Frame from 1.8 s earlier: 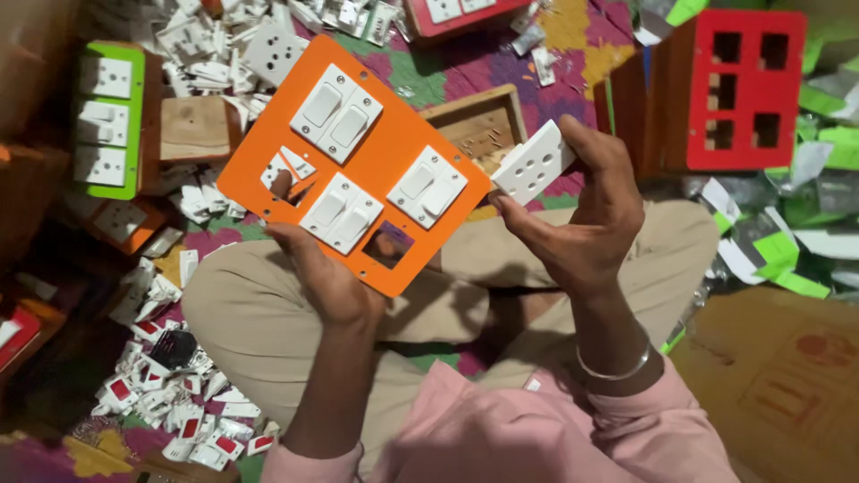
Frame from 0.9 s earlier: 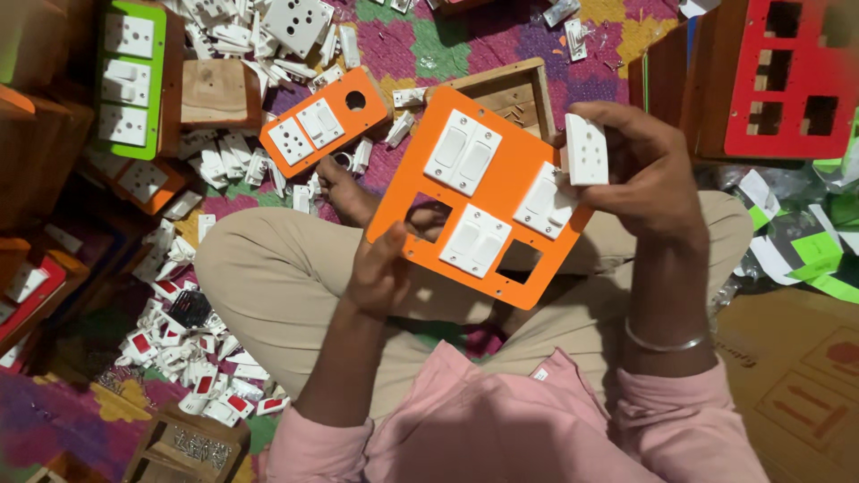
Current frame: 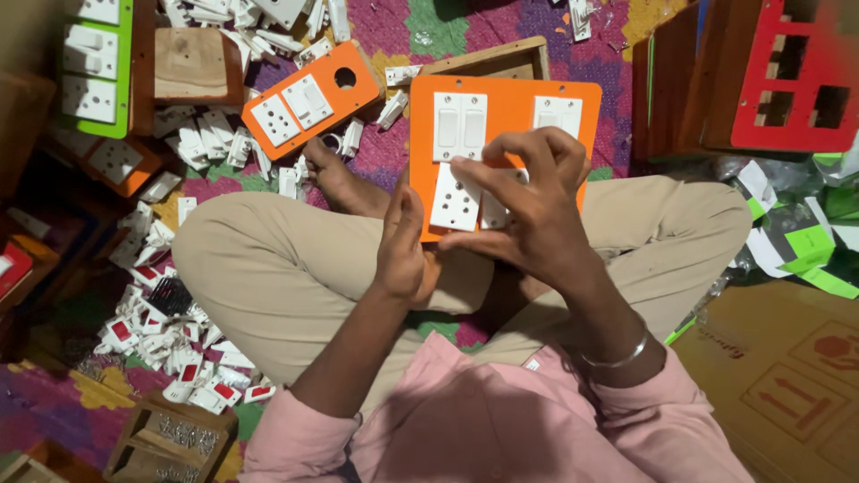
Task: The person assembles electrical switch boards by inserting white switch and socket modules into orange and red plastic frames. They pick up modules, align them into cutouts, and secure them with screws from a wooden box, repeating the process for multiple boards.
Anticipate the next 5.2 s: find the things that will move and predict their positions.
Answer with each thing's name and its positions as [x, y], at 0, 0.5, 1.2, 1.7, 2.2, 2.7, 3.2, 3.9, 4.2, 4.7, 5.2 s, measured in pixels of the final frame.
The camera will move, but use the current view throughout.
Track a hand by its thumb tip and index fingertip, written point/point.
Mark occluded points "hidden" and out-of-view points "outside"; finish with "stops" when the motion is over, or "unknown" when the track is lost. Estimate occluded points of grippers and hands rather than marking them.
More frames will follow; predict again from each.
large orange switch board plate: [502, 158] [510, 165] [507, 159] [504, 165] [499, 162] [491, 161] [484, 158] [478, 157] [467, 152] [327, 108] [371, 121]
white five-pin socket module: [456, 197] [455, 208] [454, 205] [458, 210] [458, 210] [456, 208] [446, 206] [442, 206] [432, 202] [315, 179] [354, 188]
left hand: [404, 192]/[429, 158] [446, 214]/[438, 165] [455, 207]/[430, 167] [458, 215]/[429, 159] [460, 214]/[431, 154] [458, 214]/[426, 152] [447, 212]/[415, 151] [440, 211]/[406, 148] [431, 208]/[395, 142] [317, 185]/[247, 139] [359, 192]/[292, 134]
right hand: [441, 247]/[459, 165] [494, 236]/[529, 184] [560, 160]/[573, 139] [558, 160]/[566, 139] [515, 200]/[569, 116] [498, 197]/[568, 113] [492, 215]/[574, 112] [503, 214]/[577, 103] [516, 204]/[580, 112] [524, 127]/[527, 120] [508, 123]/[514, 118]

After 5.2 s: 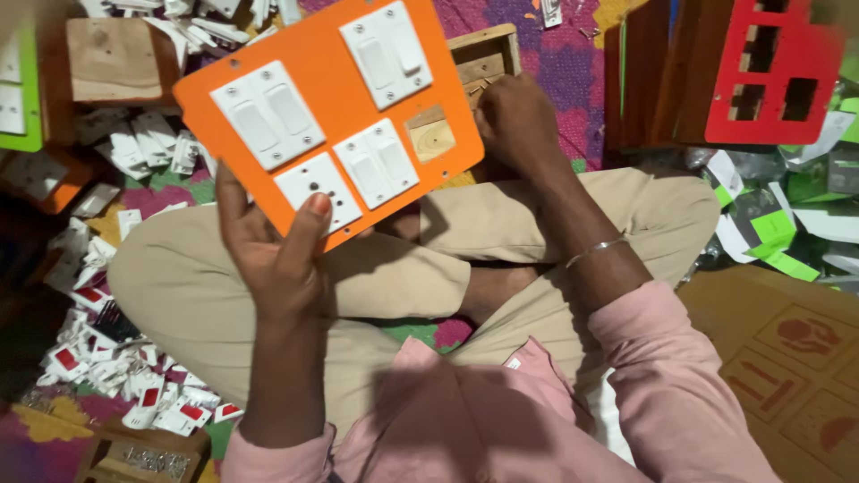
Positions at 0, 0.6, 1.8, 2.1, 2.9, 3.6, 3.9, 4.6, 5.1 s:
large orange switch board plate: [333, 121] [423, 148] [443, 161] [429, 153] [365, 121] [389, 126] [397, 126] [396, 116] [434, 128]
white five-pin socket module: [318, 195] [404, 206] [412, 215] [403, 208] [349, 184] [376, 184] [382, 182] [380, 177] [402, 189]
left hand: [324, 199]/[244, 138] [405, 218]/[368, 157] [417, 223]/[387, 163] [403, 218]/[369, 156] [353, 189]/[282, 129] [383, 193]/[321, 135] [390, 192]/[338, 140] [381, 181]/[327, 126] [403, 190]/[352, 119]
right hand: [479, 112]/[486, 107] [437, 216]/[438, 201] [429, 202]/[436, 193] [470, 160]/[477, 158] [496, 69]/[506, 65] [421, 224]/[411, 210] [420, 230]/[406, 213] [402, 236]/[394, 210] [539, 110]/[514, 126]

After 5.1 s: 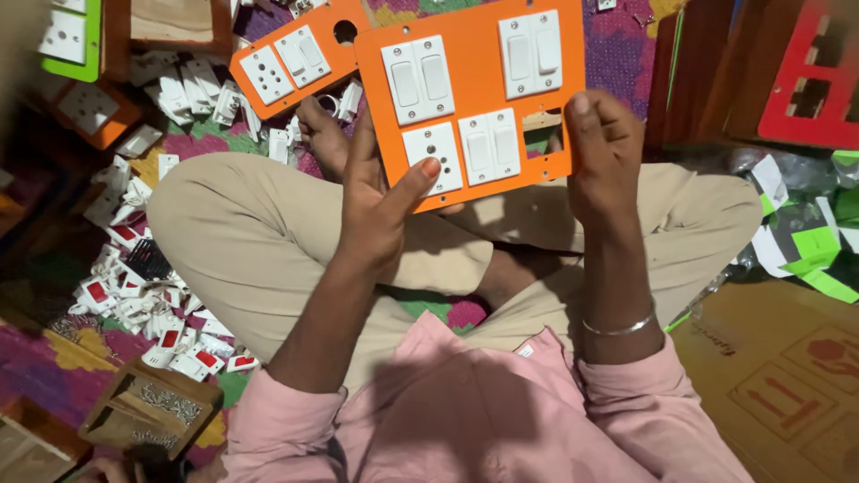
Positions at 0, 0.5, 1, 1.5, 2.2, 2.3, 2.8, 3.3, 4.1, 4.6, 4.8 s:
large orange switch board plate: [472, 101] [489, 104] [486, 122] [508, 100] [477, 76] [453, 76] [328, 68] [387, 72] stops
white five-pin socket module: [434, 160] [451, 160] [464, 176] [470, 122] [435, 106] [412, 121] [309, 134] [355, 132] [347, 127] [348, 136] [352, 136]
left hand: [435, 160]/[392, 84] [442, 200]/[467, 174] [431, 205]/[462, 201] [443, 158]/[481, 121] [416, 125]/[418, 99] [383, 145]/[395, 117] [282, 159]/[292, 131] [322, 157]/[334, 129] [315, 151]/[326, 126] [313, 159]/[326, 132] [319, 157]/[332, 131]
right hand: [583, 91]/[554, 107] [598, 86]/[569, 109] [590, 87]/[561, 114] [598, 41]/[547, 77] [582, 5]/[563, 21] [595, 26]/[575, 51] [506, 93]/[509, 82] [508, 86]/[516, 79] [533, 53]/[540, 45] [547, 64]/[548, 48] [549, 66]/[551, 55]

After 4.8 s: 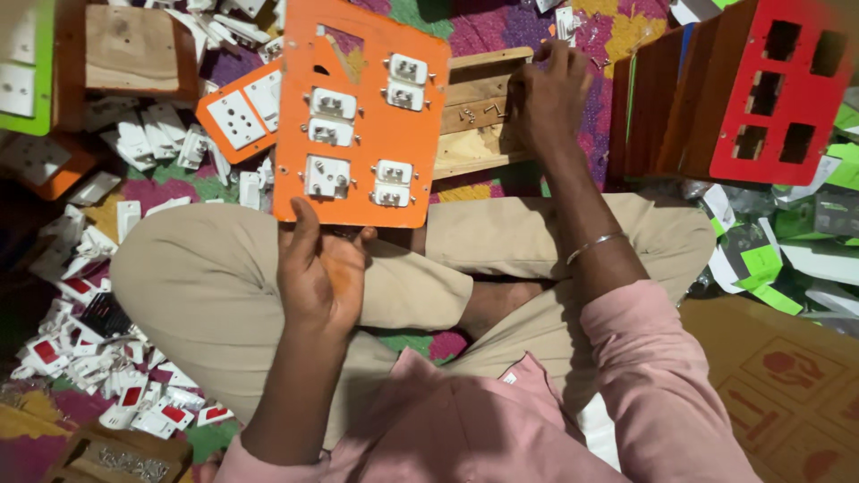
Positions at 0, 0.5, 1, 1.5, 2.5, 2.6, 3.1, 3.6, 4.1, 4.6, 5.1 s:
large orange switch board plate: [361, 115] [395, 115] [437, 122] [438, 127] stops
white five-pin socket module: [327, 177] [358, 175] [396, 183] stops
small metal nut: hidden [507, 116] [418, 194] [418, 192] [416, 195] [413, 197] [416, 195] hidden hidden hidden hidden
left hand: [294, 201]/[306, 171] [323, 198]/[333, 167] [362, 206]/[373, 175] stops
right hand: [513, 97]/[515, 87] [519, 106]/[527, 104] [429, 202]/[437, 189] [426, 207]/[427, 190] [421, 201]/[428, 187] [411, 211]/[434, 200] [423, 202]/[427, 191] [411, 225]/[427, 191] [409, 225]/[429, 191] [401, 237]/[431, 195] [399, 242]/[436, 198]

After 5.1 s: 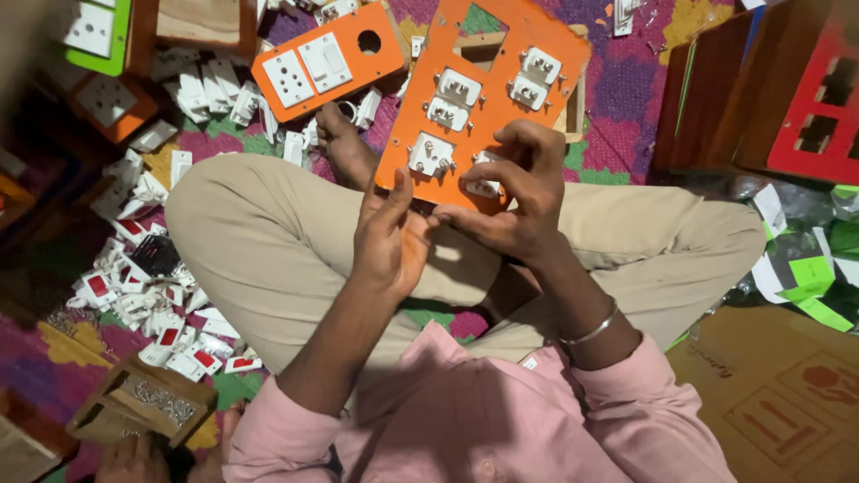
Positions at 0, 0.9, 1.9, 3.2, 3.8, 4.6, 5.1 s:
large orange switch board plate: [483, 103] [375, 67] [461, 123] [457, 242] [458, 237] stops
white five-pin socket module: [431, 156] [339, 132] [413, 154] [474, 209] [476, 206] [474, 203] [473, 198]
small metal nut: hidden hidden [571, 102] [494, 201] [492, 197] [494, 194] [494, 189]
left hand: [399, 175]/[412, 146] [312, 159]/[327, 130] [375, 160]/[391, 144] [496, 177]/[471, 207] [505, 170]/[465, 199] [499, 166]/[465, 195] [497, 158]/[471, 192]
right hand: [432, 213]/[473, 172] [530, 114]/[537, 108] [585, 97]/[595, 95] [512, 211]/[503, 195] [508, 213]/[495, 193] [504, 221]/[501, 191] [500, 230]/[507, 192]

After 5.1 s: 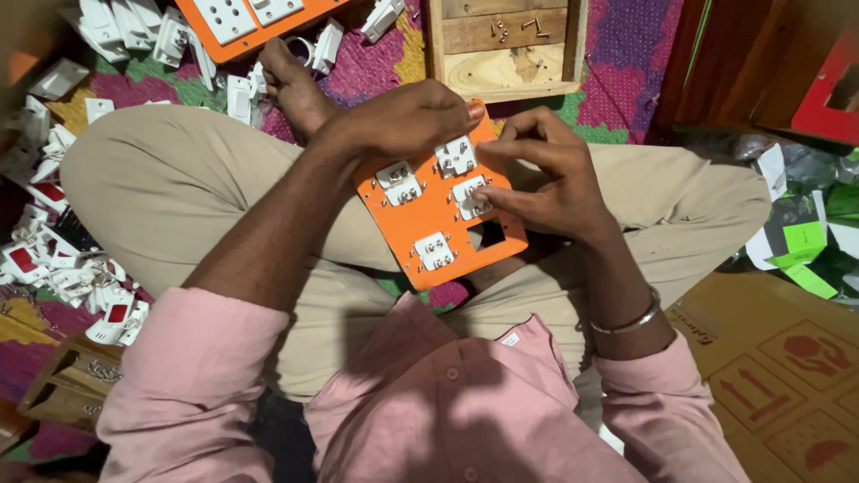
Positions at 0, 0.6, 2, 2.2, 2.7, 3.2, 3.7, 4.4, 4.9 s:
large orange switch board plate: [440, 196] [442, 187] [484, 111] [519, 47] [468, 27] outside outside outside outside
white five-pin socket module: [455, 157] [455, 147] [509, 149] [471, 97] [424, 95] outside outside [11, 150] [29, 123]
small metal nut: [478, 148] [475, 130] hidden hidden hidden hidden hidden hidden hidden
left hand: [482, 111]/[452, 150] [478, 98]/[453, 142] [464, 180]/[512, 170] [421, 159]/[462, 94] [390, 95]/[390, 46] outside outside [33, 140]/outside outside
right hand: [484, 194]/[492, 151] [473, 187]/[478, 131] [608, 107]/[586, 94] [620, 111]/[621, 86] [591, 111]/[622, 41] [523, 108]/[525, 92] outside outside outside

